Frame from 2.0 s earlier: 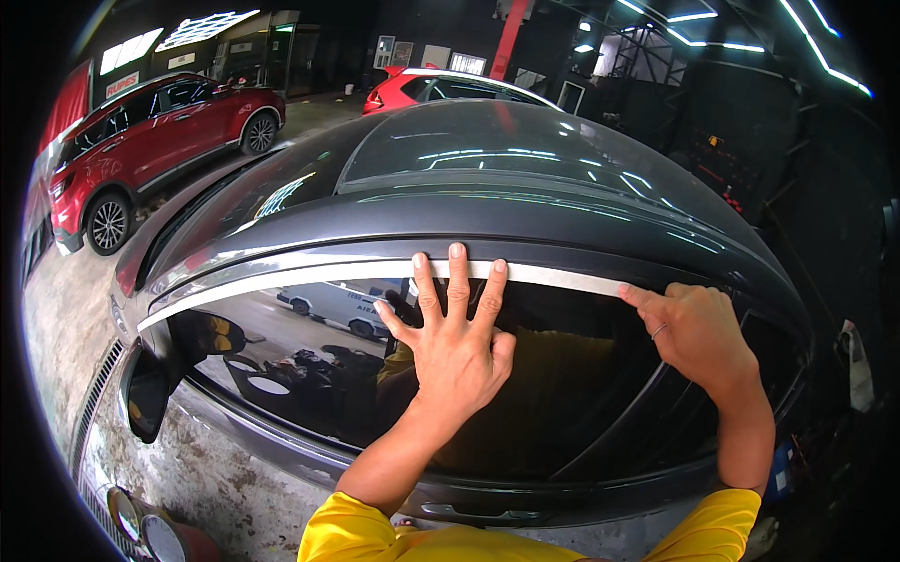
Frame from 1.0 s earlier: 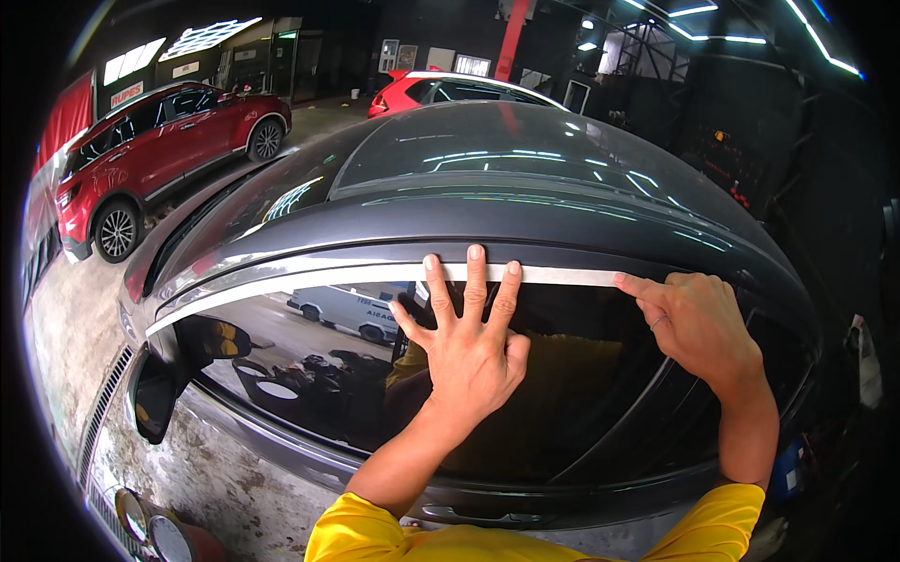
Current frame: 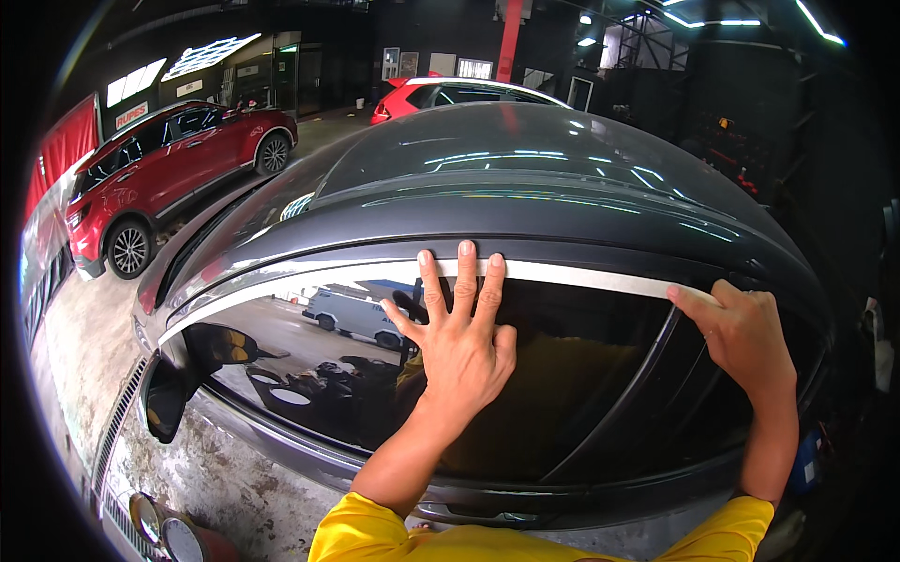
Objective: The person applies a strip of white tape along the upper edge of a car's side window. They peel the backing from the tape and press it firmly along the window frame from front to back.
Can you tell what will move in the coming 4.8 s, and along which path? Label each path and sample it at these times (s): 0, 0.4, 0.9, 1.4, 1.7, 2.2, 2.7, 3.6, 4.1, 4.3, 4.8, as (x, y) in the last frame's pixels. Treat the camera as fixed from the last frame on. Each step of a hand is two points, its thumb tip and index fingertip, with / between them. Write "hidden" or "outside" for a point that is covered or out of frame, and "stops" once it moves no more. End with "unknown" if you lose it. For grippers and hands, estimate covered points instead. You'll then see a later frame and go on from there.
roll of white masking tape: (695, 295) (683, 288) (695, 297) (691, 290) (683, 290) (681, 285) (681, 286) (676, 285) (750, 333) (746, 317) (738, 313)
left hand: (486, 330)/(499, 260) (499, 329)/(510, 260) (502, 337)/(495, 267) (504, 339)/(499, 263) (512, 333)/(506, 261) (524, 335)/(529, 263) (551, 331)/(551, 263) (590, 329)/(574, 263) (584, 321)/(569, 261) stops
right hand: (695, 309)/(675, 290) (682, 299)/(665, 278) (699, 312)/(677, 284) (694, 303)/(675, 277) (684, 300)/(665, 278) (683, 295)/(666, 273) (682, 295)/(665, 274) (683, 304)/(661, 280) (740, 342)/(730, 328) (739, 328)/(728, 312) (736, 324)/(719, 301)

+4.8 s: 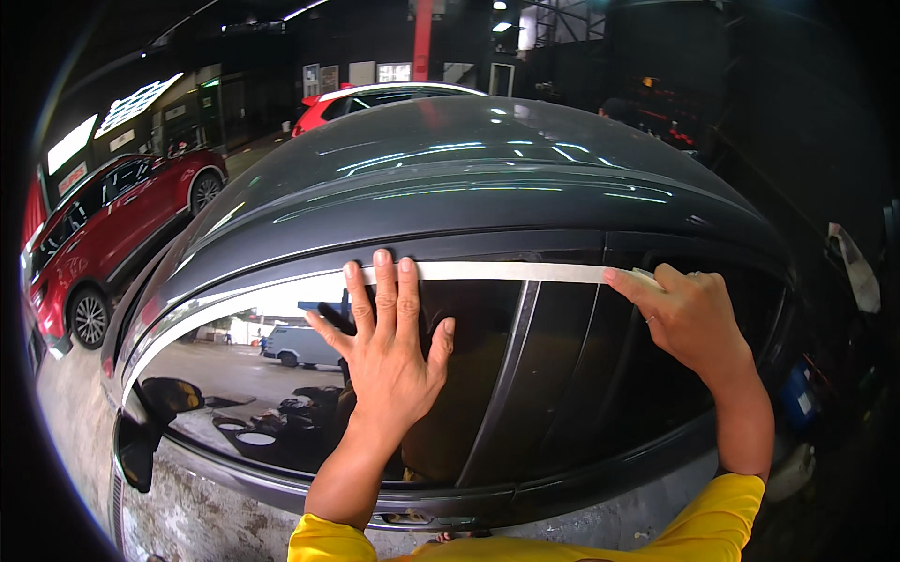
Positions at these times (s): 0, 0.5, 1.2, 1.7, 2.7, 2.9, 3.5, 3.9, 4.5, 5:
roll of white masking tape: (643, 277) (643, 272) (648, 266) (652, 273) (633, 262) (631, 260) (627, 264) (631, 261) (624, 259) (619, 258)
left hand: (442, 321)/(402, 261) (456, 319)/(422, 261) (477, 320)/(447, 259) (473, 324)/(437, 265) (486, 318)/(450, 261) (498, 317)/(467, 258) (508, 321)/(487, 256) (507, 322)/(486, 258) (518, 321)/(502, 256) (545, 351)/(526, 283)

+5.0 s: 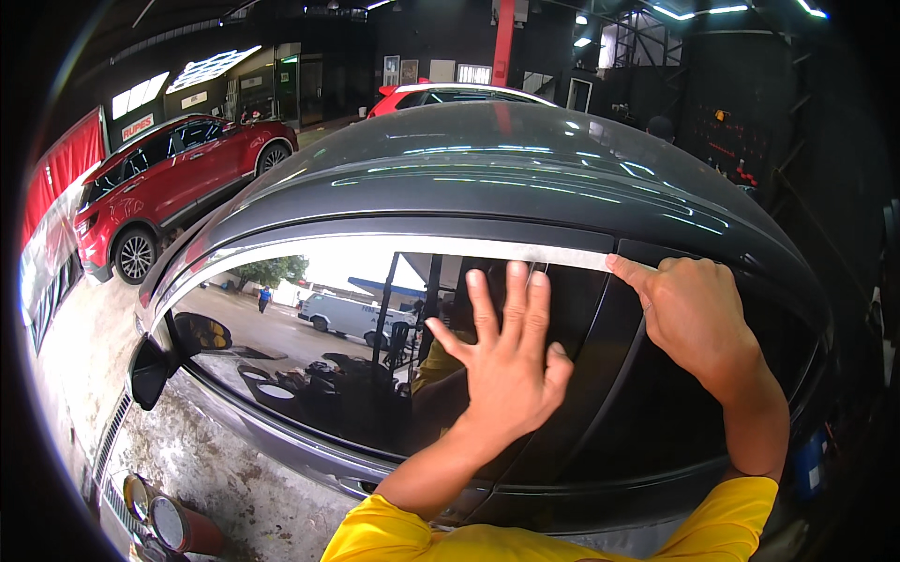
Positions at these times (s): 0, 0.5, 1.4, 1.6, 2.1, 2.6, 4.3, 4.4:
roll of white masking tape: (637, 267) (639, 268) (697, 288) (710, 289) (703, 289) (689, 283) (707, 283) (706, 282)
left hand: (548, 348)/(538, 274) (540, 318)/(539, 250) (546, 320)/(549, 246) (543, 321)/(547, 247) (555, 323)/(546, 252) (562, 319)/(553, 250) (570, 331)/(566, 257) (571, 331)/(566, 258)
right hand: (655, 290)/(618, 259) (651, 290)/(619, 263) (693, 301)/(673, 280) (704, 302)/(684, 281) (698, 304)/(680, 285) (695, 302)/(673, 281) (713, 299)/(692, 276) (711, 299)/(691, 277)

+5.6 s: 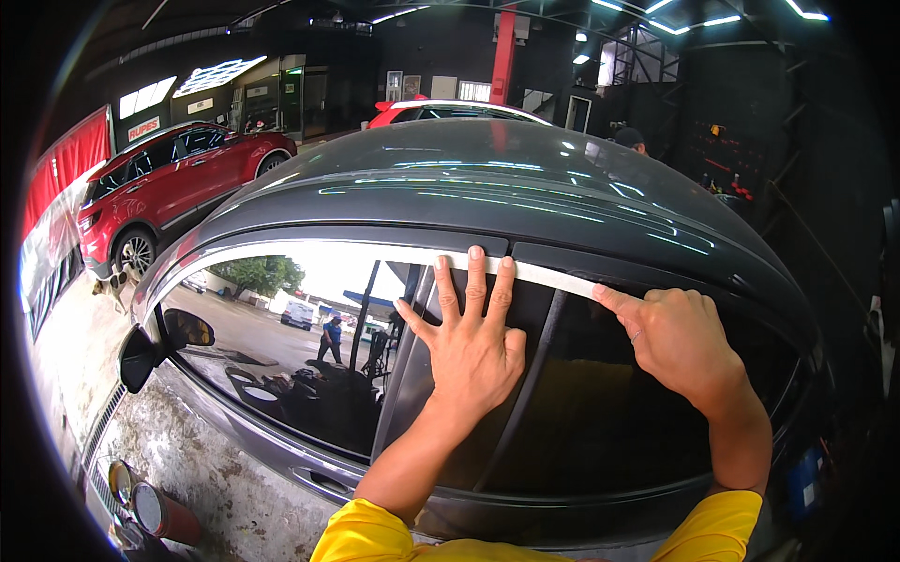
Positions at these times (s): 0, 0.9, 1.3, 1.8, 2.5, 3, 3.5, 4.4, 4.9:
roll of white masking tape: (624, 296) (633, 295) (674, 313) (703, 293) (703, 293) (695, 288) (691, 295) stops
right hand: (625, 316)/(602, 292) (635, 313)/(610, 288) (672, 329)/(648, 310) (702, 306)/(684, 287) (703, 306)/(683, 287) (700, 300)/(681, 284) (695, 310)/(675, 291) (690, 316)/(670, 296) (689, 314)/(671, 297)

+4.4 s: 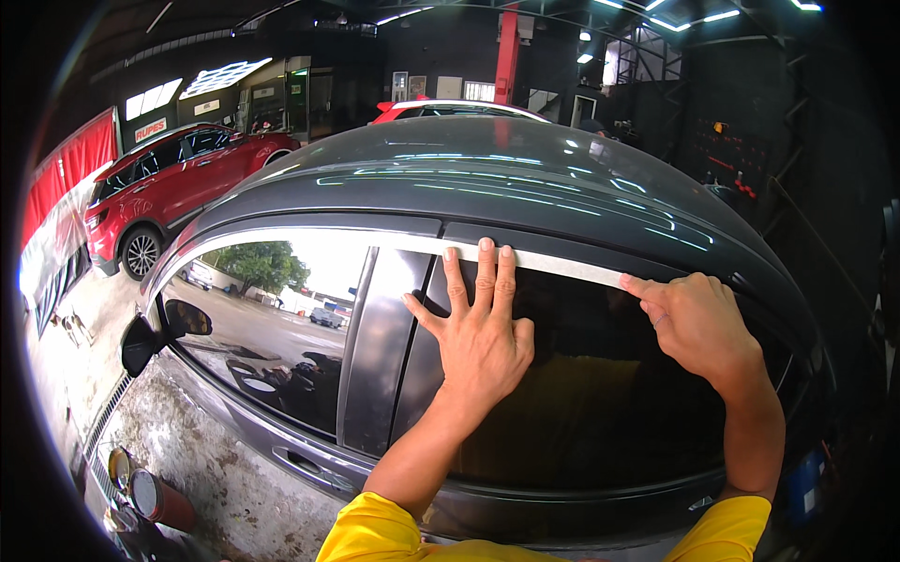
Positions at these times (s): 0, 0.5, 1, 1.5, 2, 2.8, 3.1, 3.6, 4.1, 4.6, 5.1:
roll of white masking tape: (647, 285) (648, 285) (646, 285) (692, 309) (726, 320) (753, 344) (735, 311) (722, 300) stops
left hand: (506, 323)/(504, 249) (516, 321)/(515, 247) (544, 323)/(545, 252) (551, 323)/(561, 255) (529, 323)/(539, 250) (540, 331)/(546, 257) (540, 329)/(546, 256) (540, 327)/(541, 254) (554, 329)/(556, 258) (568, 332)/(577, 261) (571, 332)/(581, 261)
right hand: (651, 303)/(629, 280) (650, 300)/(630, 282) (649, 299)/(629, 282) (693, 329)/(672, 309) (720, 333)/(708, 314) (748, 357)/(734, 331) (736, 324)/(721, 302) (726, 314)/(710, 294) (723, 318)/(705, 300) stops

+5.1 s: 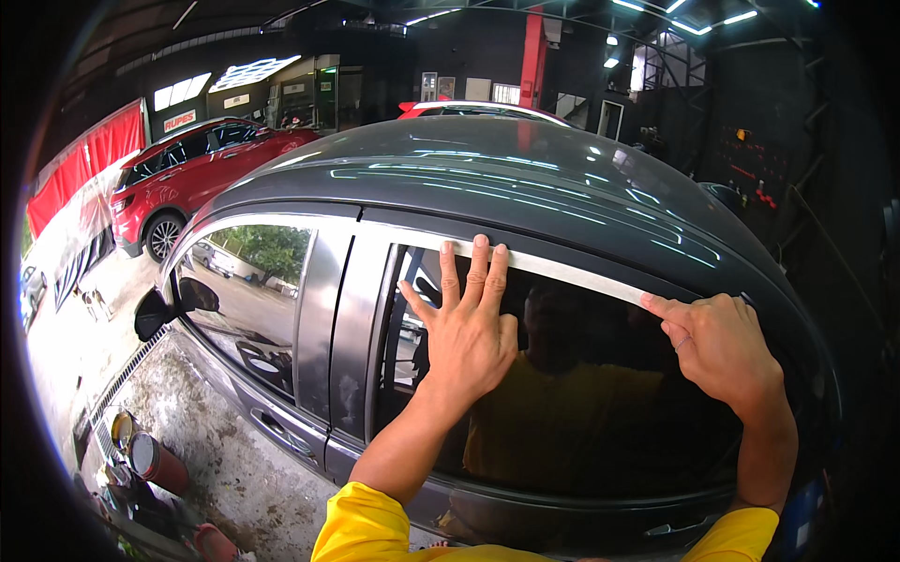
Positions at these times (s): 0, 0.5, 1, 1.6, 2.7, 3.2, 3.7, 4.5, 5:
roll of white masking tape: (668, 305) (671, 309) (665, 308) (664, 308) (695, 334) (683, 338) (607, 299) (588, 280) (616, 311)
left hand: (491, 319)/(499, 247) (489, 320)/(500, 248) (496, 320)/(507, 249) (527, 327)/(537, 255) (589, 350)/(588, 280) (683, 359)/(663, 340) (597, 314)/(606, 300) (592, 292)/(579, 275) (623, 320)/(618, 291)
right hand: (672, 322)/(654, 302) (671, 330)/(650, 306) (668, 331)/(646, 306) (670, 329)/(647, 302) (710, 339)/(709, 298) (717, 359)/(732, 310) outside outside outside

